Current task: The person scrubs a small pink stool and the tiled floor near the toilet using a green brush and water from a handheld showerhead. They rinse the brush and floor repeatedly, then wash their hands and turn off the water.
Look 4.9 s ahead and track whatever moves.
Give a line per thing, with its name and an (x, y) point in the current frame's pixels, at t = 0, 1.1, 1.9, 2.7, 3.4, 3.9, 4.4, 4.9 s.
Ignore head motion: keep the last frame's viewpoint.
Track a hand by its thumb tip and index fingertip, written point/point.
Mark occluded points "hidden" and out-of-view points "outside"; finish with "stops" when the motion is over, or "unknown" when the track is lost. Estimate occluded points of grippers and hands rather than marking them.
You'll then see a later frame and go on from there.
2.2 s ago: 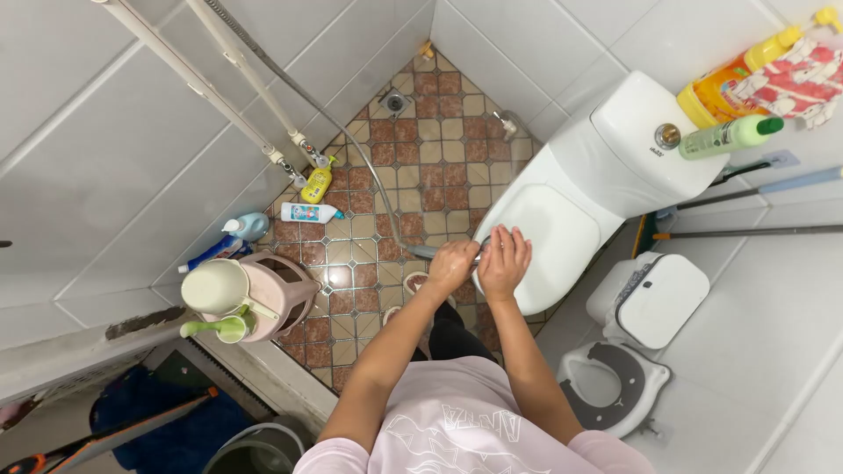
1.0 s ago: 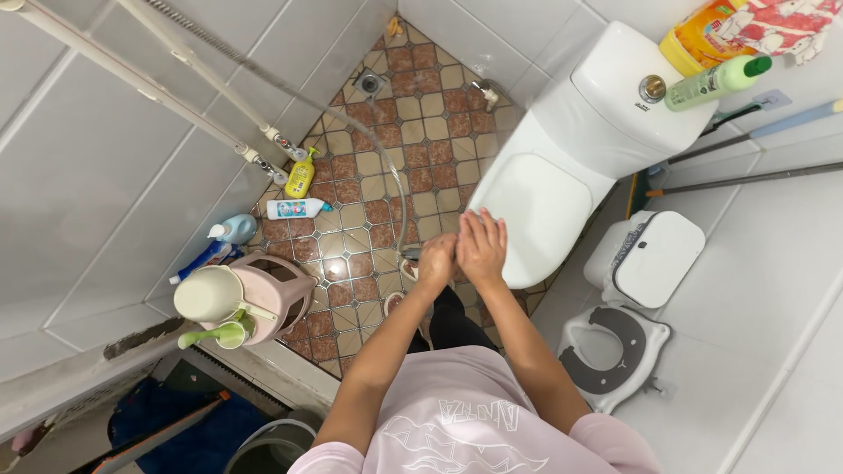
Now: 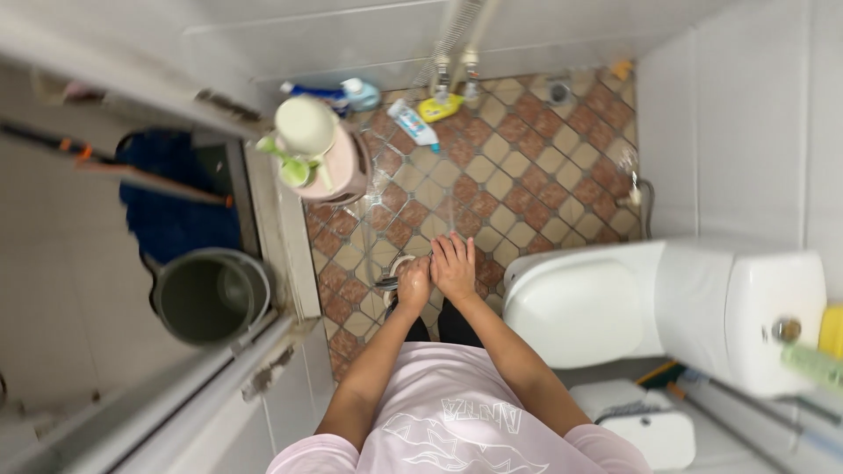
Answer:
chrome handheld showerhead: (408, 278) hidden (458, 208) (526, 93) outside (566, 80) (500, 82) (493, 75)
left hand: (432, 269)/(428, 262) (364, 273)/(356, 273) (473, 236)/(456, 212) outside outside (504, 62)/(503, 52) (494, 80)/(485, 71) (484, 96)/(475, 64)
right hand: (432, 256)/(433, 239) (334, 321)/(317, 319) (442, 209)/(458, 182) (523, 31)/outside outside (614, 58)/(619, 56) (506, 91)/(514, 67) (501, 88)/(515, 65)

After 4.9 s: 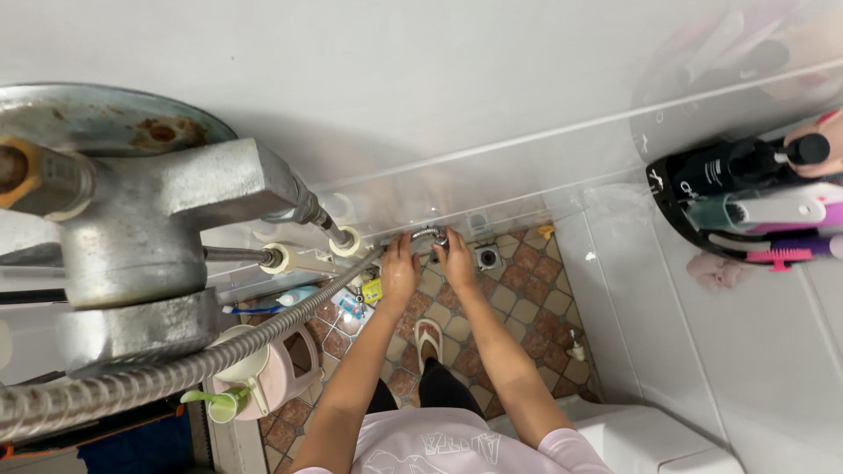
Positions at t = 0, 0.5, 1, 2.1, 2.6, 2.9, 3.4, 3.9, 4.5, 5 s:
chrome handheld showerhead: (425, 236) (436, 198) stops
left hand: (416, 255)/(406, 232) (443, 262)/(444, 226) (478, 370)/(499, 340) outside outside outside outside outside outside outside
right hand: (435, 244)/(447, 226) (451, 267)/(472, 257) (471, 386)/(484, 386) outside outside outside outside outside outside outside

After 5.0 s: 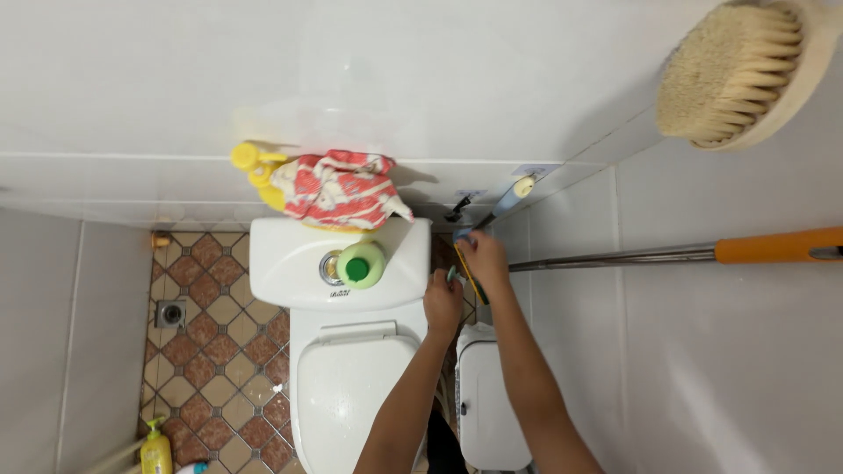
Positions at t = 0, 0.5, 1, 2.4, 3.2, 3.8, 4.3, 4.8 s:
mint green scrub brush: (452, 275) (380, 316) (338, 267) (332, 217) (329, 223) (336, 218) (324, 227) (321, 222)
light green detergent bottle: (361, 265) (361, 265) (403, 211) (372, 177) (408, 183) (455, 162) (449, 173) (464, 169)
left hand: (455, 280)/(449, 279) (373, 321)/(373, 317) (346, 288)/(339, 289) (342, 238)/(343, 235) (342, 244)/(345, 239) (348, 239)/(342, 236) (338, 244)/(331, 242) (336, 240)/(331, 235)
right hand: (457, 241)/(467, 237) (404, 237)/(418, 218) (416, 201)/(426, 187) (407, 201)/(375, 167) (408, 203)/(428, 161) (437, 176)/(473, 151) (454, 178)/(479, 153) (487, 151)/(499, 146)

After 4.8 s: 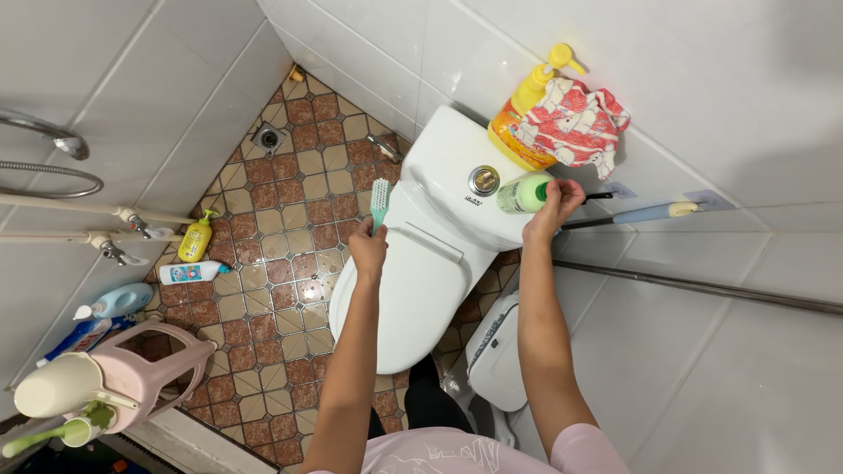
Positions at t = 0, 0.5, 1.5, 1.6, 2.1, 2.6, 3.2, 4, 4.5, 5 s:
mint green scrub brush: (378, 207) (363, 204) (234, 211) (232, 209) (248, 202) (253, 197) (284, 167) (311, 161) (298, 112) (245, 59)
light green detergent bottle: (527, 194) (494, 184) stops
cream plastic water ladle: (59, 386) (59, 386) (59, 386) (59, 386) (59, 386) (14, 226) outside (102, 186) (29, 159) (28, 92)
left hand: (383, 225)/(379, 218) (371, 227)/(342, 213) (188, 283)/(191, 283) (189, 288)/(193, 289) (188, 271)/(174, 283) (196, 253)/(191, 260) (200, 232)/(193, 240) (240, 185)/(241, 182) (176, 116)/(189, 126) (146, 73)/(138, 72)
right hand: (556, 183)/(568, 181) (494, 203)/(508, 199) (224, 208)/(218, 216) (225, 207)/(220, 214) (245, 201)/(240, 209) (252, 200)/(249, 206) (270, 171)/(274, 175) (294, 164)/(305, 162) (282, 109)/(289, 111) (220, 55)/(223, 51)

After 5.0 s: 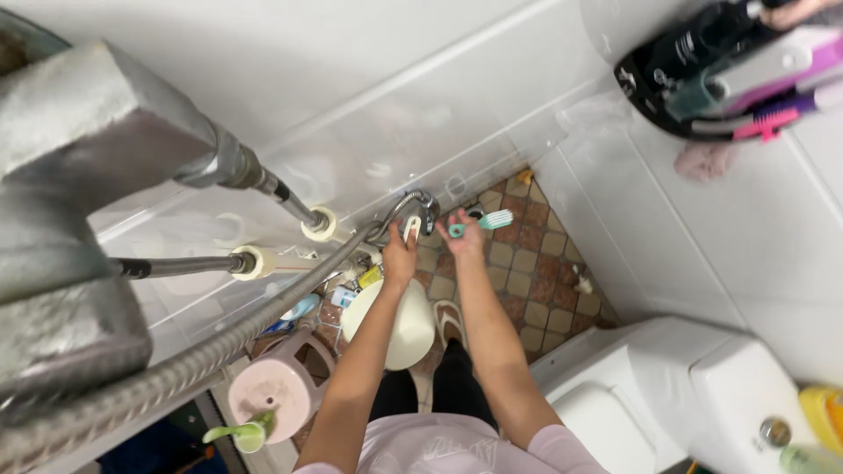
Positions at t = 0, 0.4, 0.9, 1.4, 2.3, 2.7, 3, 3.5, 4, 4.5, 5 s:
chrome handheld showerhead: (424, 205) (430, 211) (438, 209) (441, 213) (449, 214) (452, 217) (467, 229) (485, 231) (464, 252) (349, 234) (345, 202)
mint green scrub brush: (482, 224) (472, 201) (478, 190) (484, 193) (493, 197) (494, 196) (506, 209) (518, 209) (557, 221) (518, 252) (488, 263)
cream plastic water ladle: (389, 324) (419, 317) (418, 301) (420, 292) (412, 228) (389, 134) stops
left hand: (413, 231)/(401, 220) (417, 230)/(420, 242) (413, 225)/(422, 239) (406, 224)/(422, 240) (411, 230)/(378, 231) (413, 251)/(377, 246) (427, 277)/(418, 270) (478, 241)/(469, 228) (457, 273)/(442, 265) (347, 260)/(332, 254) (331, 231)/(321, 215)
right hand: (462, 211)/(463, 206) (451, 192)/(449, 189) (451, 190)/(456, 187) (457, 197)/(461, 193) (464, 200)/(473, 195) (467, 201)/(473, 198) (479, 213)/(485, 211) (491, 215)/(497, 213) (529, 216)/(540, 209) (492, 242)/(499, 237) (466, 260)/(476, 258)

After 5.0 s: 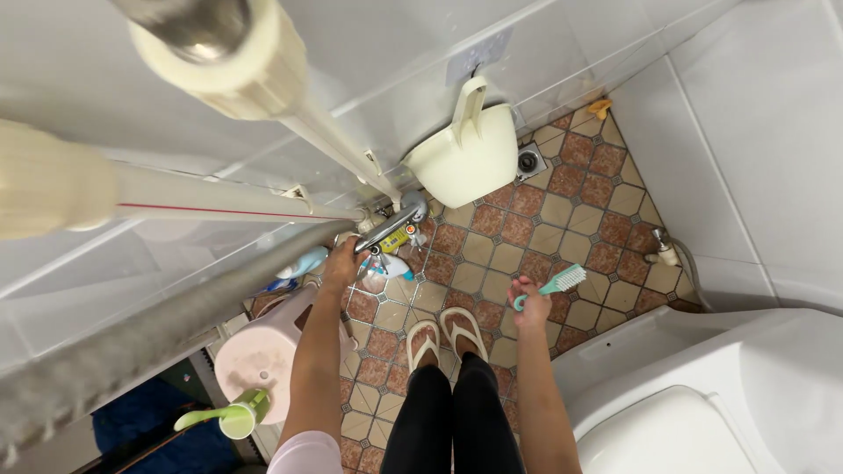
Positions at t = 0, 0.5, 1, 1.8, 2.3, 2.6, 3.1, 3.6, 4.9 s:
chrome handheld showerhead: (390, 225) (396, 221) (368, 218) (368, 218) (368, 218) (368, 218) (368, 218) (368, 218) hidden
mint green scrub brush: (551, 287) (505, 259) (491, 261) (405, 344) (355, 363) (368, 364) (408, 425) outside outside
green cup with long handle: (238, 419) (238, 419) (238, 419) (238, 419) (194, 431) (185, 449) outside outside outside
left hand: (369, 252)/(357, 234) (374, 251)/(354, 237) (372, 263)/(351, 249) (306, 389)/(269, 397) (267, 384)/(206, 399) (263, 403)/(212, 401) (314, 431)/(275, 404) outside/(455, 453) outside
right hand: (524, 283)/(536, 280) (478, 263)/(490, 260) (467, 259)/(467, 260) (390, 335)/(392, 343) (364, 367)/(361, 382) (378, 374)/(374, 387) (410, 435)/(406, 441) outside outside

